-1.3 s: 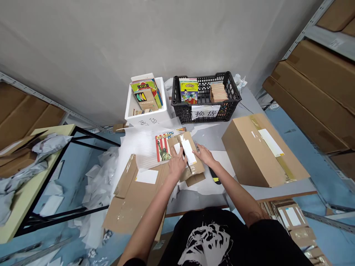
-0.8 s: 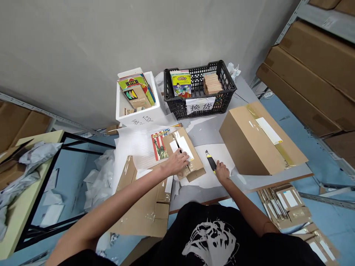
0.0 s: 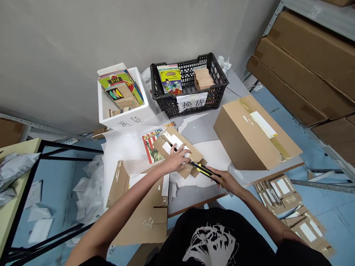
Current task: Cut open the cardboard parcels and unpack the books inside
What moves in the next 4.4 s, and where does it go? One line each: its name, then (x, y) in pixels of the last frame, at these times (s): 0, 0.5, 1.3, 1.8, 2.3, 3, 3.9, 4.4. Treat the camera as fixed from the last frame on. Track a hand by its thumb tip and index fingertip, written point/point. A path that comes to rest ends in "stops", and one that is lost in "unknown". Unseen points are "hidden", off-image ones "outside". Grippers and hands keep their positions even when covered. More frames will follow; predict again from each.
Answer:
small cardboard box: (179, 151) (179, 152) (181, 151) (179, 151) (177, 152) (178, 163) (185, 181) (185, 182)
black and yellow utility knife: (204, 170) (206, 172) (209, 180) (218, 169) (220, 187) (220, 187) (216, 165) (226, 164)
left hand: (185, 166)/(187, 165) (186, 166)/(188, 165) (187, 161)/(188, 162) (184, 165)/(189, 160) (180, 172)/(183, 173) (184, 144)/(191, 138) (181, 164)/(182, 151) (179, 163)/(181, 151)
right hand: (212, 176)/(206, 167) (212, 174)/(206, 167) (211, 188)/(205, 183) (222, 177)/(219, 168) (194, 158)/(195, 145) (198, 153)/(195, 139) (216, 167)/(215, 162) (223, 172)/(216, 160)

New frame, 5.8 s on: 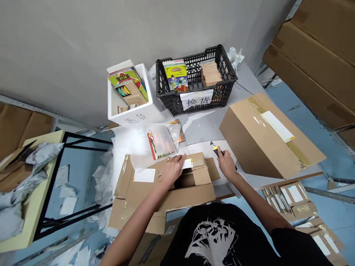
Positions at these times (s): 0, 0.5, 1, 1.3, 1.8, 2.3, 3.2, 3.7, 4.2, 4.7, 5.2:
small cardboard box: (187, 181) (194, 183) (191, 189) (190, 187) (189, 187) (158, 222) (140, 199) (144, 204) (143, 209) (117, 220) (133, 114)
black and yellow utility knife: (219, 153) (218, 161) stops
left hand: (179, 167)/(187, 156) (184, 163)/(188, 157) (189, 165)/(183, 166) (188, 159)/(182, 160) (176, 187)/(161, 172) outside/(85, 252) (151, 248)/(146, 224) (126, 214)/(126, 210) (126, 229)/(126, 227) (94, 249)/(93, 243) (101, 139)/(96, 136)
right hand: (220, 158)/(218, 149) (211, 169)/(213, 156) (208, 185)/(210, 167) (200, 187)/(209, 164) (212, 174)/(207, 167) (199, 187)/(193, 177) (162, 181)/(164, 178) (161, 200)/(164, 196) (147, 178)/(151, 169) (150, 197)/(153, 188) (158, 122)/(164, 117)

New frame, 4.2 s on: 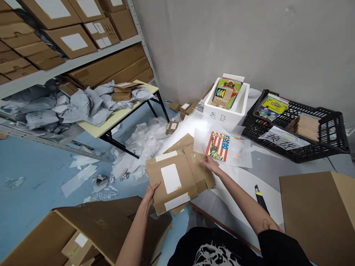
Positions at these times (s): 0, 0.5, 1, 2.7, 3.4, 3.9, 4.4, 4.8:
small cardboard box: (179, 180) (168, 171) (230, 111) (239, 106) stops
large taped cardboard parcel: (319, 218) (319, 218) (319, 218) (285, 202) (242, 208) (227, 199) (225, 196) (223, 194)
left hand: (162, 182)/(160, 181) (145, 176)/(142, 171) (202, 112)/(198, 107) (298, 154)/(289, 147) (233, 164)/(230, 160) (228, 164)/(224, 159) unknown
right hand: (200, 161)/(203, 156) (204, 177)/(202, 172) (256, 131)/(256, 130) outside (324, 260)/(312, 248) (323, 212)/(340, 218) (321, 213)/(338, 224) (318, 213)/(338, 223)

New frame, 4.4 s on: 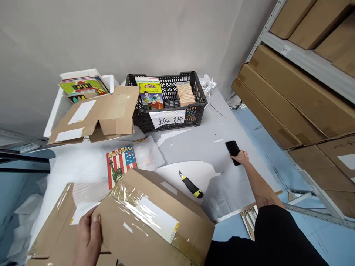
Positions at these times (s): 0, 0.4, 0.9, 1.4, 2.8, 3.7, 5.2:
large taped cardboard parcel: (154, 223) (152, 220) (152, 221) (152, 221) (165, 236) (153, 243) (159, 230)
black and yellow utility knife: (191, 185) (191, 185) (191, 185) (191, 185) hidden (121, 220) outside
right hand: (227, 154)/(238, 152) (227, 155)/(238, 151) (232, 159)/(234, 156) (241, 158)/(236, 152) unknown

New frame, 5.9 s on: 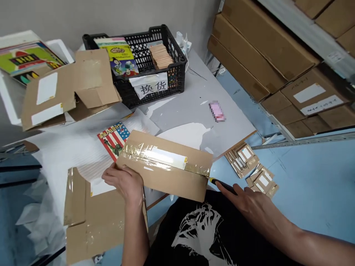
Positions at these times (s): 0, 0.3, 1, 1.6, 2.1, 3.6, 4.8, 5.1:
large taped cardboard parcel: (165, 164) (164, 164) (173, 152) (186, 141) (183, 143) (178, 145) (178, 151) (178, 152)
black and yellow utility knife: (225, 186) (245, 171) (217, 123) (223, 139) (226, 135) (239, 156) (220, 157) (215, 160)
left hand: (125, 168)/(115, 163) (124, 167)/(114, 161) (149, 168)/(137, 173) (193, 135)/(187, 121) (195, 134)/(187, 122) (198, 133)/(191, 121) (162, 152)/(151, 133) (164, 155)/(151, 138)
right hand: (248, 198)/(217, 184) (255, 186)/(244, 169) (221, 123)/(215, 124) (230, 145)/(222, 136) (235, 143)/(226, 131) (251, 164)/(242, 149) (224, 162)/(220, 156) (219, 160)/(212, 159)

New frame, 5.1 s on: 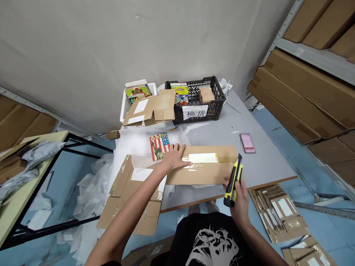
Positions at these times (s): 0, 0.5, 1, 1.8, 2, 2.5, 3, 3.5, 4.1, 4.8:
large taped cardboard parcel: (202, 165) (217, 170) (216, 161) (215, 153) (215, 153) (216, 154) (215, 155) (218, 156) (216, 157) (215, 158)
black and yellow utility knife: (234, 182) (225, 141) (265, 153) (258, 169) (259, 165) (260, 177) (261, 193) (269, 161) (230, 143) (227, 138)
left hand: (192, 163)/(186, 147) (215, 193)/(207, 189) (230, 171)/(226, 161) (230, 152)/(228, 138) (230, 151)/(227, 138) (231, 154)/(227, 140) (232, 153)/(229, 141) (231, 164)/(228, 154) (228, 175)/(223, 157) (222, 175)/(219, 157)
right hand: (237, 182)/(231, 181) (225, 138)/(224, 139) (266, 155)/(263, 146) (261, 176)/(258, 166) (264, 176)/(260, 164) (262, 195)/(263, 174) (265, 213)/(261, 188) (273, 161)/(269, 157) (227, 143)/(228, 142) (219, 156)/(217, 141)

